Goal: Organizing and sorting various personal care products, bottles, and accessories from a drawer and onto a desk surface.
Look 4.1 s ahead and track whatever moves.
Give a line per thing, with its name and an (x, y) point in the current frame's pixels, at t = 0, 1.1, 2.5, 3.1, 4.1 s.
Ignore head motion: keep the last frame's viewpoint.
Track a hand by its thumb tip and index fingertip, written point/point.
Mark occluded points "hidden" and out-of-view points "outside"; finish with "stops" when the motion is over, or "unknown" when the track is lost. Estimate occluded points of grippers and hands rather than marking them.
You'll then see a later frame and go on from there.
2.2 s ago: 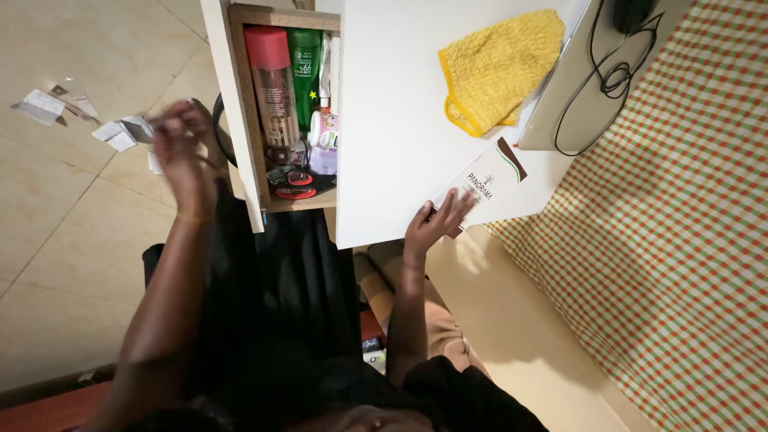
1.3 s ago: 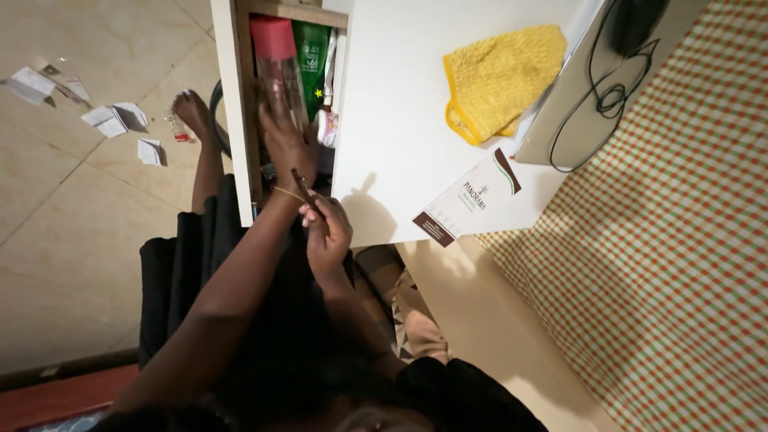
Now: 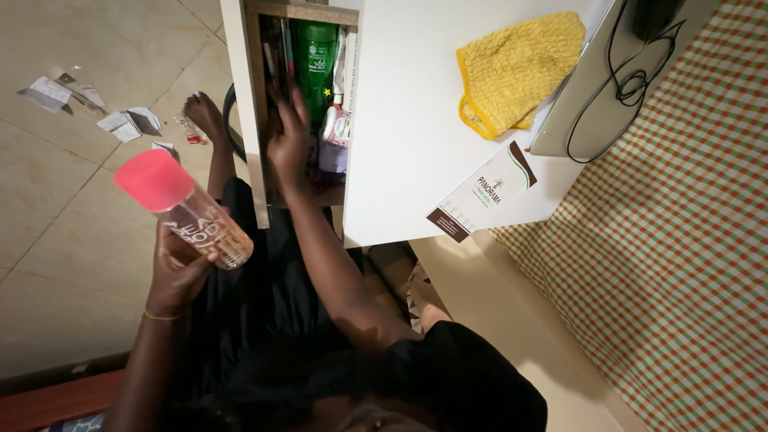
pink-capped body mist bottle: (185, 210) (287, 94) hidden hidden hidden
white upper drawer with black handle: (294, 110) (294, 110) (285, 140) (357, 122) (357, 122)
white lower drawer with black handle: hidden hidden (134, 118) (134, 118) (322, 65)
left hand: (220, 252)/(188, 199) (216, 177)/(197, 151) (302, 157)/(307, 113) (293, 75)/(290, 53) (251, 80)/(262, 72)
right hand: (286, 125)/(280, 94) (276, 130)/(307, 99) (302, 213)/(306, 191) (287, 138)/(279, 126) (327, 63)/(325, 47)

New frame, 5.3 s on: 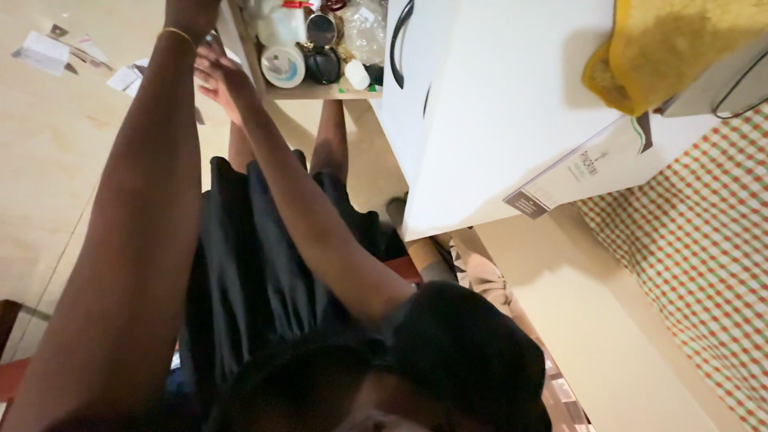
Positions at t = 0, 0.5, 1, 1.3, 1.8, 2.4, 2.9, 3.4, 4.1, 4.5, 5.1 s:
white lower drawer with black handle: (306, 36) (235, 10) stops
Panorama notepad: (582, 166) (582, 166) (582, 166) (582, 166) (582, 166) (582, 166) (582, 166) (582, 166) (550, 202) (574, 206) (559, 254)
orange folded card: hidden hidden outside (205, 51) (234, 124) (307, 52) outside stops
right hand: (202, 55)/(203, 46) (231, 46)/(223, 26) (245, 103)/(234, 97) (238, 123)/(245, 95) (244, 162)/(243, 141) (290, 136)/(326, 91) (332, 178)/(350, 160) (304, 202)/(300, 187) (509, 207)/(519, 200) (520, 203)/(525, 190) (494, 263)/(522, 255)

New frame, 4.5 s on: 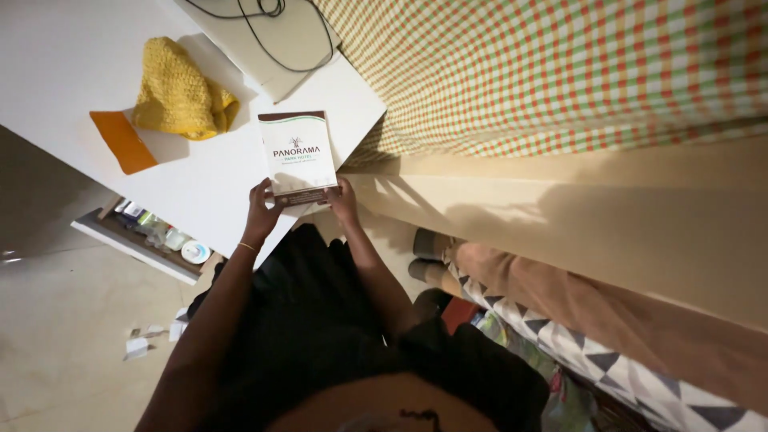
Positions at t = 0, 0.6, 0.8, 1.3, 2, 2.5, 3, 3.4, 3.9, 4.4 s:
Panorama notepad: (299, 157) (245, 181) (263, 187) (328, 152) (334, 122) (325, 119) (377, 87) stops
left hand: (286, 198)/(269, 177) (233, 202)/(228, 182) (237, 206)/(235, 184) (287, 139)/(287, 136) (285, 113)/(279, 116) (260, 124)/(259, 120) (182, 273)/(190, 266) (144, 370)/(149, 362) (117, 382)/(123, 375) (109, 356)/(116, 352)
right hand: (325, 187)/(329, 178) (271, 230)/(274, 209) (303, 204)/(310, 188) (351, 160)/(351, 152) (366, 134)/(377, 116) (356, 133)/(370, 111) (262, 144)/(252, 142) (221, 202)/(215, 200) (151, 234)/(152, 234) (189, 208)/(196, 203)

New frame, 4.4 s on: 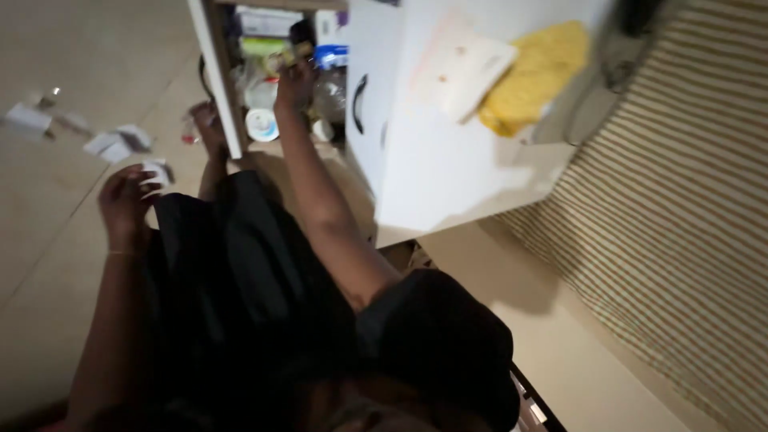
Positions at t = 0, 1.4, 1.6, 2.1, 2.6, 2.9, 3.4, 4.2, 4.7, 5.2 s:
small clear bottle with gold cap: (286, 60) (228, 17) (237, 18) (250, 70) (316, 147) (427, 158) (460, 123) (419, 66) stops
black-lidded jar: (287, 113) (287, 113) (287, 113) (287, 113) (287, 113) (287, 113) (287, 113) (269, 91) (269, 80) (262, 81)
left hand: (133, 175)/(140, 173) (125, 107)/(133, 102) (135, 103)/(143, 97) (210, 103)/(195, 77) (295, 153)/(284, 134) (396, 165)/(404, 146) (383, 177)/(389, 168) (177, 118)/(182, 109) (173, 110)/(179, 104) (167, 107)/(176, 102)
right hand: (286, 69)/(296, 70) (248, 29)/(240, 9) (252, 39)/(256, 20) (266, 86)/(277, 69) (324, 161)/(339, 134) (407, 156)/(427, 139) (432, 129)/(469, 119) (267, 85)/(280, 73) (257, 84)/(280, 68) (254, 86)/(275, 65)

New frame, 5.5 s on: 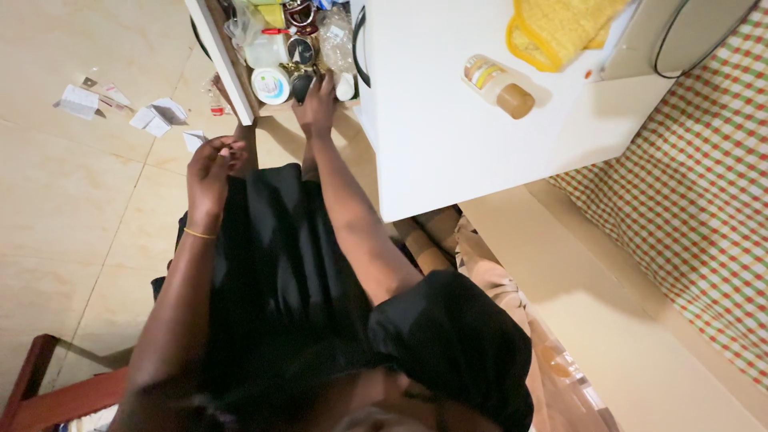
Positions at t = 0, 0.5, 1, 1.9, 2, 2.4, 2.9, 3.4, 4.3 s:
black-lidded jar: (304, 88) (295, 169) (401, 178) (447, 106) stops
white Nivea cream tub: (270, 85) (270, 85) (270, 85) (270, 85) (270, 85) (267, 68) (273, 84) (287, 152) (383, 154)
left hand: (227, 150)/(235, 140) (296, 186)/(280, 151) (409, 200)/(403, 167) (247, 154)/(245, 139) (213, 150)/(210, 135) (165, 131)/(170, 121) (201, 130)/(202, 119) (297, 174)/(269, 138) (388, 166)/(378, 160)
right hand: (293, 98)/(319, 72) (289, 182)/(327, 153) (393, 200)/(439, 178) (290, 145)/(291, 133) (274, 114)/(283, 104) (254, 63)/(281, 45) (265, 84)/(296, 69) (301, 171)/(315, 132) (418, 170)/(431, 147)

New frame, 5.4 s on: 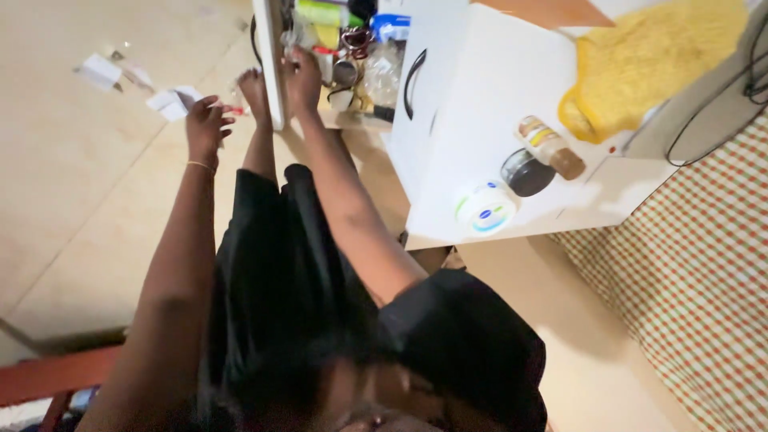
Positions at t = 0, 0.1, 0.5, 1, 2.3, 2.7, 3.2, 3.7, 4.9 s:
translucent white jar: hidden hidden hidden hidden (320, 68) (320, 73) (326, 148) (372, 198) (504, 254)
left hand: (218, 107)/(216, 99) (221, 107)/(224, 99) (220, 106)/(222, 102) (232, 106)/(233, 98) (239, 75)/(227, 66) (249, 101)/(248, 96) (319, 170)/(313, 131) (352, 210)/(352, 186) (472, 262)/(491, 232)
right hand: (286, 58)/(293, 45) (282, 53)/(284, 42) (286, 52)/(284, 48) (270, 38)/(277, 19) (316, 70)/(319, 79) (316, 65)/(319, 71) (316, 155)/(330, 141) (392, 229)/(407, 209) (489, 257)/(530, 249)

